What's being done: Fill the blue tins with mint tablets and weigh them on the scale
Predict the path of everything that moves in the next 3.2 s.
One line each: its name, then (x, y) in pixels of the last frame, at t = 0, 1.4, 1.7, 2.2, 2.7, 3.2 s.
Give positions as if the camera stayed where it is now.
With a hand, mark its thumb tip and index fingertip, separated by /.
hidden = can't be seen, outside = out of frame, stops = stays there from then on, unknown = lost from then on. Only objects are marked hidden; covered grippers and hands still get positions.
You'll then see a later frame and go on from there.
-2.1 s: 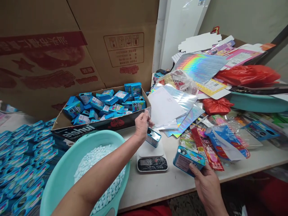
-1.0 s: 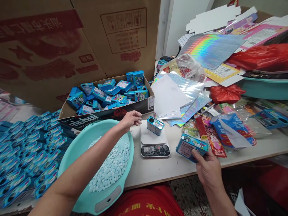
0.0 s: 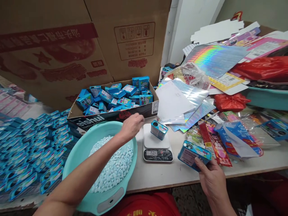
blue mint tin: (159, 130) (159, 130) (159, 130) (159, 130) (159, 130) (152, 126)
blue mint tin: (194, 156) (191, 154) (192, 155) (193, 156) (194, 157) (184, 148)
left hand: (140, 122)/(141, 124) (114, 161)/(114, 159) (151, 123)/(152, 122) (155, 120)/(160, 120) (154, 121)/(157, 120) (151, 128)/(152, 122)
right hand: (196, 155)/(198, 150) (193, 154)/(194, 149) (194, 155)/(195, 150) (196, 155)/(196, 150) (196, 157)/(197, 151) (183, 147)/(186, 143)

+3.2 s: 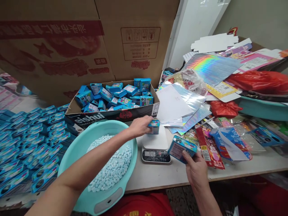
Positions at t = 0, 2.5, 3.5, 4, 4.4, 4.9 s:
blue mint tin: (153, 127) outside outside hidden hidden hidden
blue mint tin: (182, 150) (161, 135) stops
left hand: (151, 129)/(153, 123) outside unknown

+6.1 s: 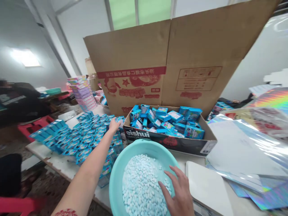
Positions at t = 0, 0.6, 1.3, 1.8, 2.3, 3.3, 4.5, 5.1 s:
blue mint tin: (135, 114) (138, 113) (166, 167) (170, 167) (169, 168) (147, 171) (150, 183) (151, 178)
right hand: (162, 181)/(165, 172) (163, 179)/(165, 171) (168, 169)/(170, 161) (171, 169)/(174, 166) (167, 170)/(171, 165) (145, 199)/(155, 156) (149, 189)/(148, 180) (152, 185)/(153, 177)

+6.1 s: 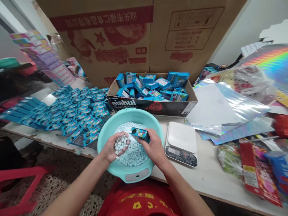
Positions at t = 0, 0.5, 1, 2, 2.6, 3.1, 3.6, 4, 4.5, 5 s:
blue mint tin: (140, 135) (137, 141) (134, 142) (135, 141) (138, 138) (185, 131) (187, 135) (187, 135) (188, 136) (145, 138)
handful of mint tablets: hidden hidden hidden hidden hidden hidden (123, 152) (116, 135) (119, 142) (120, 131)
left hand: (126, 134)/(127, 136) (123, 119)/(123, 126) (127, 119)/(127, 125) (125, 117)/(126, 122) (132, 121)/(131, 126) (143, 162)/(145, 158) (133, 145)/(131, 148) (119, 126)/(121, 127) (122, 129)/(124, 134) (121, 112)/(123, 124)
right hand: (140, 138)/(140, 132) (135, 145)/(134, 138) (134, 146)/(133, 138) (135, 146)/(135, 138) (138, 143)/(137, 135) (185, 134)/(190, 128) (205, 141)/(214, 135) (209, 144)/(214, 142) (192, 139)/(199, 133) (146, 142)/(148, 134)

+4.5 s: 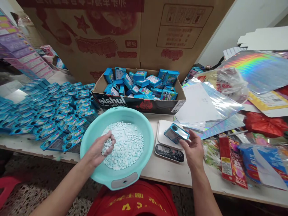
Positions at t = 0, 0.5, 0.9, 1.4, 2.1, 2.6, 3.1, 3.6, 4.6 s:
blue mint tin: (176, 134) (134, 140) (128, 143) (146, 140) (176, 133) (175, 133) (175, 133) (175, 132) (177, 133)
handful of mint tablets: (107, 146) (106, 135) (115, 138) hidden hidden hidden hidden hidden hidden
left hand: (110, 131)/(112, 137) (107, 114)/(109, 127) (113, 116)/(115, 128) (118, 137)/(117, 140) (118, 150)/(119, 145) (119, 151)/(120, 146) (119, 151)/(120, 146) (119, 151)/(121, 146) (124, 131)/(121, 138)
right hand: (180, 137)/(187, 131) (135, 145)/(137, 136) (127, 148)/(128, 140) (145, 144)/(149, 135) (177, 136)/(182, 128) (195, 134)/(196, 131) (185, 132)/(187, 125) (174, 133)/(175, 128) (192, 134)/(193, 128)

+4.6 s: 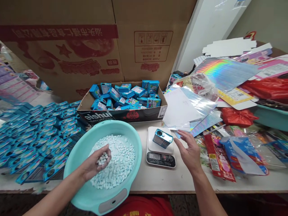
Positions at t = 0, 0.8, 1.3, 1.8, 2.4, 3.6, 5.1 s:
blue mint tin: (162, 139) (162, 136) (162, 136) (163, 139) (163, 139) (121, 148) outside
left hand: (111, 145)/(109, 154) (160, 107)/(159, 118) (158, 107)/(159, 118) (125, 117)/(123, 125) (115, 164)/(118, 162) (102, 146)/(107, 148) outside
right hand: (175, 138)/(176, 132) (160, 138)/(161, 131) (160, 136)/(161, 128) (182, 147)/(184, 141) (170, 146)/(174, 137) (123, 150)/(114, 146) unknown

